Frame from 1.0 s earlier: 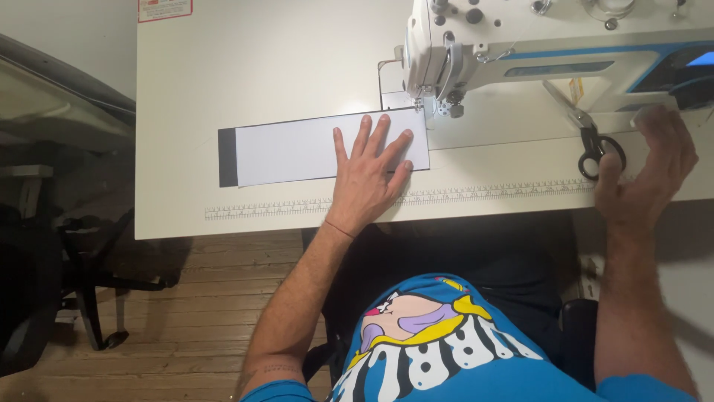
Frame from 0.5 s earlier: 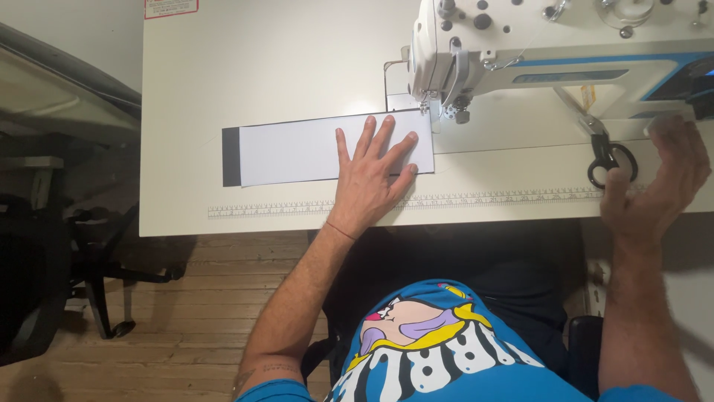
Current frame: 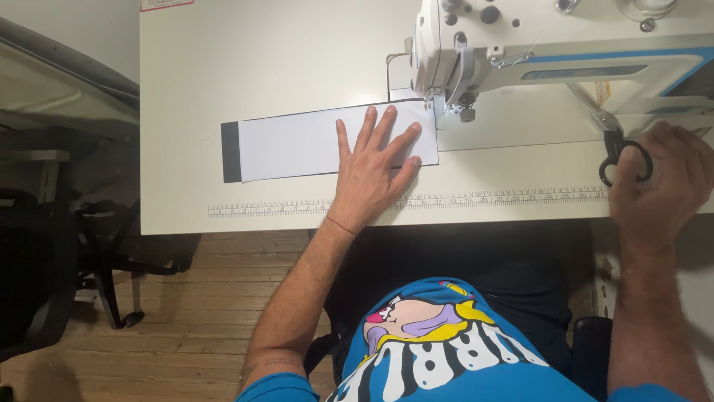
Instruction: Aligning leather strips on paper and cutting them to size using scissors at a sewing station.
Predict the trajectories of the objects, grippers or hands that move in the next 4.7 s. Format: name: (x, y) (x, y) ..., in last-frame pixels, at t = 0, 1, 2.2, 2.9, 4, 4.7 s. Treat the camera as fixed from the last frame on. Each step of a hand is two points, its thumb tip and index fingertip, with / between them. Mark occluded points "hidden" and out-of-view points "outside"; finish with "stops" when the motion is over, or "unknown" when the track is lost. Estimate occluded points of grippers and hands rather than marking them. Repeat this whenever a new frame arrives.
black leather strip layered with white paper: (330, 142) (327, 134) (327, 117) (327, 102) (326, 97) (326, 90)
left hand: (417, 159)/(419, 126) (419, 151)/(416, 110) (417, 131)/(413, 85) (415, 118)/(413, 73) (414, 111)/(410, 65) (413, 105)/(411, 58)
right hand: (634, 145)/(640, 141) (411, 197)/(428, 143) (407, 181)/(429, 124) (607, 144)/(667, 104) (612, 165)/(624, 149) (617, 171)/(646, 146)

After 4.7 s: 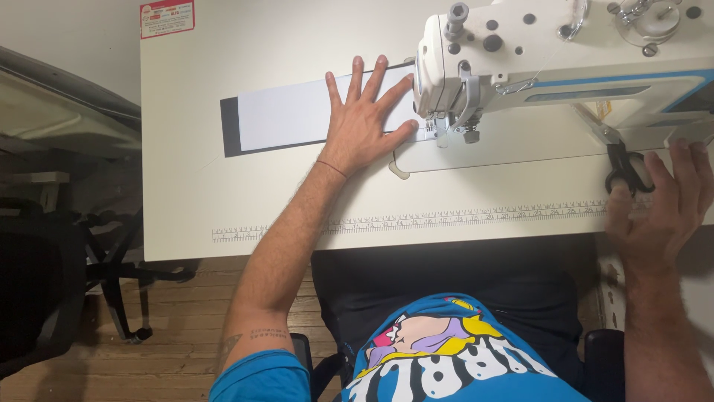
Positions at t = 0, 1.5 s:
black leather strip layered with white paper: (328, 111) (324, 125)
left hand: (415, 123)/(411, 77) (411, 115)/(396, 71)
right hand: (622, 184)/(650, 158) (627, 187)/(642, 184)

